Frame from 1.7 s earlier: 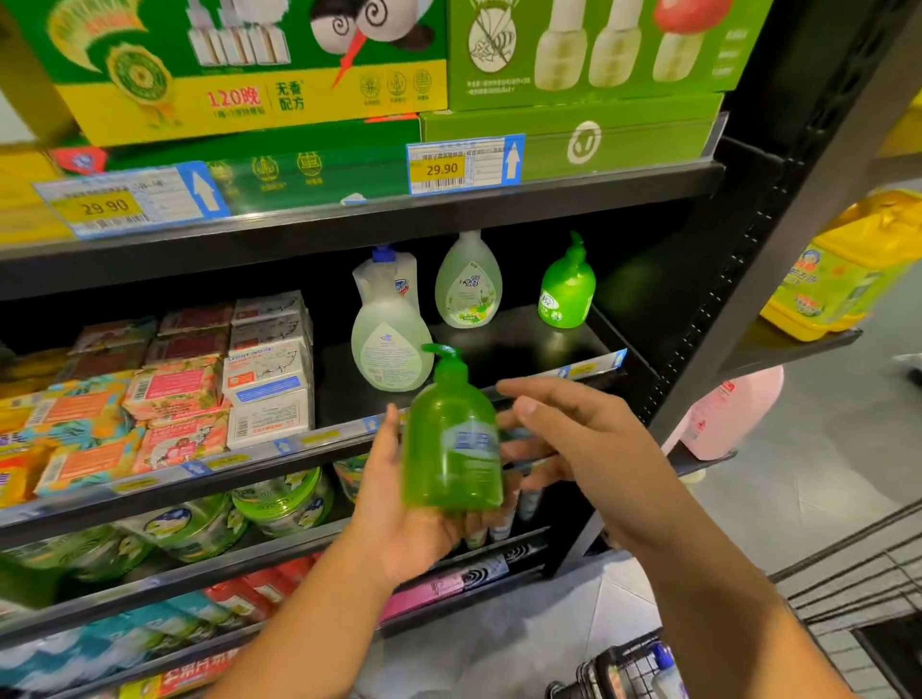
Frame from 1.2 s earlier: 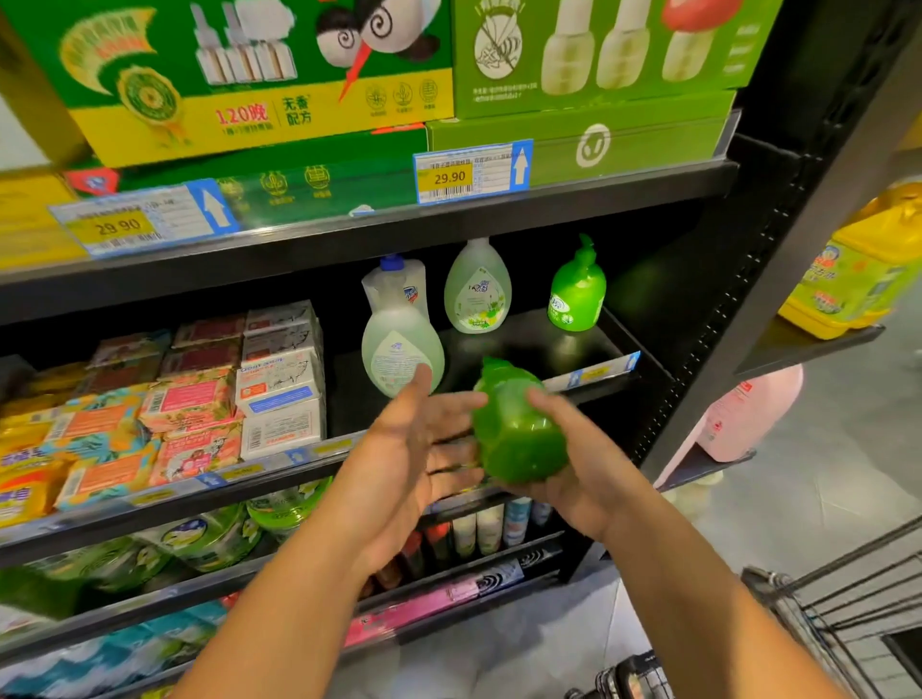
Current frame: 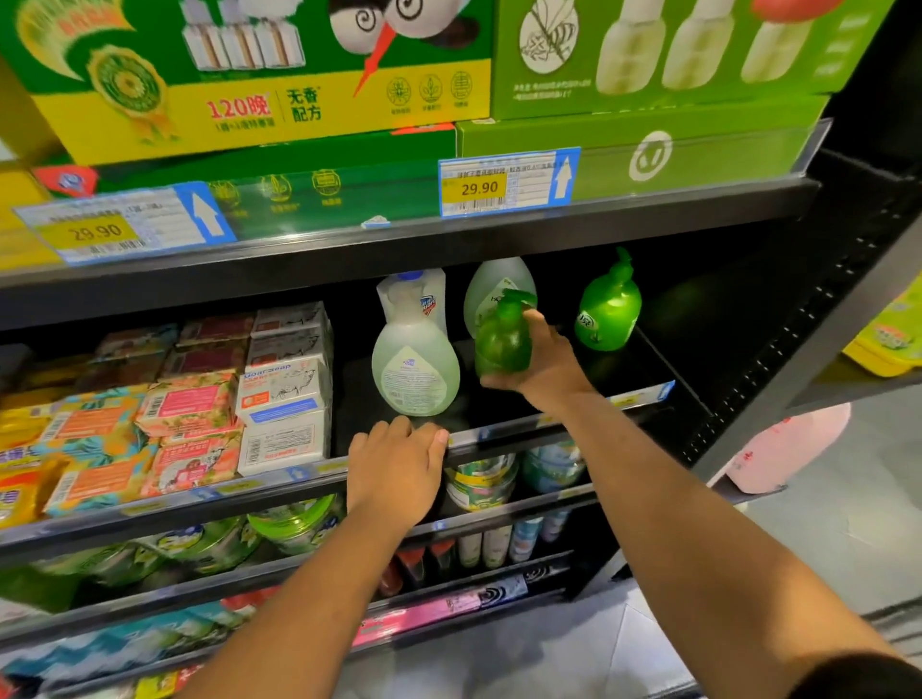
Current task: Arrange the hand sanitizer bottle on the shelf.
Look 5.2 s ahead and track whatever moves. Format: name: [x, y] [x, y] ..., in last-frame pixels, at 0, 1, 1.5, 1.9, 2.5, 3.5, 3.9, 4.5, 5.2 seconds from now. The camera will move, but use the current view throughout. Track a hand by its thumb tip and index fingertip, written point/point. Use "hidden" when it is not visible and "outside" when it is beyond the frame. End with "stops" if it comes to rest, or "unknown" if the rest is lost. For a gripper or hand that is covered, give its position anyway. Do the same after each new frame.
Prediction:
green pump bottle: [608, 308] [587, 329] [606, 451] [568, 535] [578, 539] [550, 511] [578, 607] [506, 579] [582, 478]
left hand: [437, 429]/[429, 430] [435, 437]/[425, 448] [443, 434]/[441, 439] [532, 511]/[526, 498] [501, 504]/[504, 454] [486, 485]/[506, 472] [498, 590]/[507, 437] [465, 458]/[533, 513] [522, 399]/[570, 412]
right hand: [476, 375]/[520, 315] [559, 352]/[593, 315] [577, 466]/[591, 408] [564, 491]/[541, 466] [572, 525]/[570, 471] [565, 503]/[566, 438] [566, 581]/[590, 429] [548, 460]/[526, 483] [598, 419]/[546, 427]

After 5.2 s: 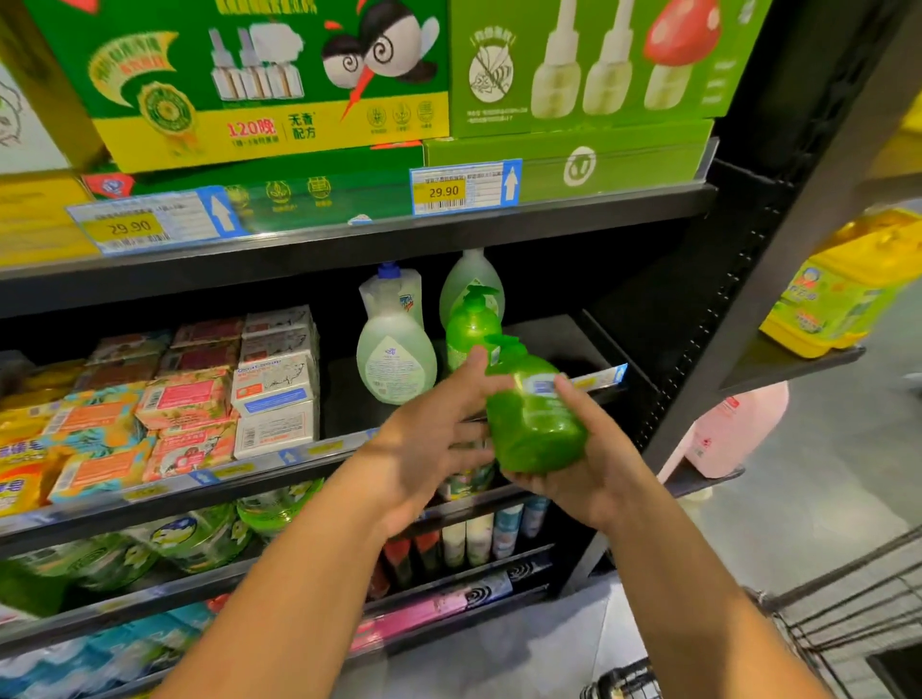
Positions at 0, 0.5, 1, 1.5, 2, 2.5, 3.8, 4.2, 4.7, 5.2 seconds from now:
green pump bottle: [471, 327] [471, 327] [471, 327] [471, 327] [475, 338] [546, 322] [564, 316] stops
green pump bottle: [530, 412] [579, 335] [546, 307] [547, 289] stops
pale green teardrop bottle: [395, 353] [395, 353] [395, 353] [395, 353] [395, 353] [395, 353] [436, 333] [483, 300] [475, 291] [475, 291]
pale green teardrop bottle: [471, 282] [471, 282] [471, 282] [471, 282] [471, 282] [471, 282] [507, 345] [511, 344] [503, 333] [493, 321]
left hand: [480, 351]/[524, 371] [428, 440]/[418, 406] [431, 457]/[410, 421] [421, 481]/[409, 419] [419, 484]/[408, 420] [433, 423]/[414, 407] [435, 348]/[415, 331] [450, 306]/[444, 282] [401, 313]/[348, 317] [409, 321]/[399, 299]
right hand: [549, 379]/[509, 395] [547, 351]/[595, 306] [524, 322]/[566, 288] [467, 339]/[506, 318] [454, 344]/[493, 318] [522, 346]/[554, 308] [507, 350]/[537, 309] [515, 350]/[530, 303] [476, 353]/[531, 311] [472, 337]/[522, 297]

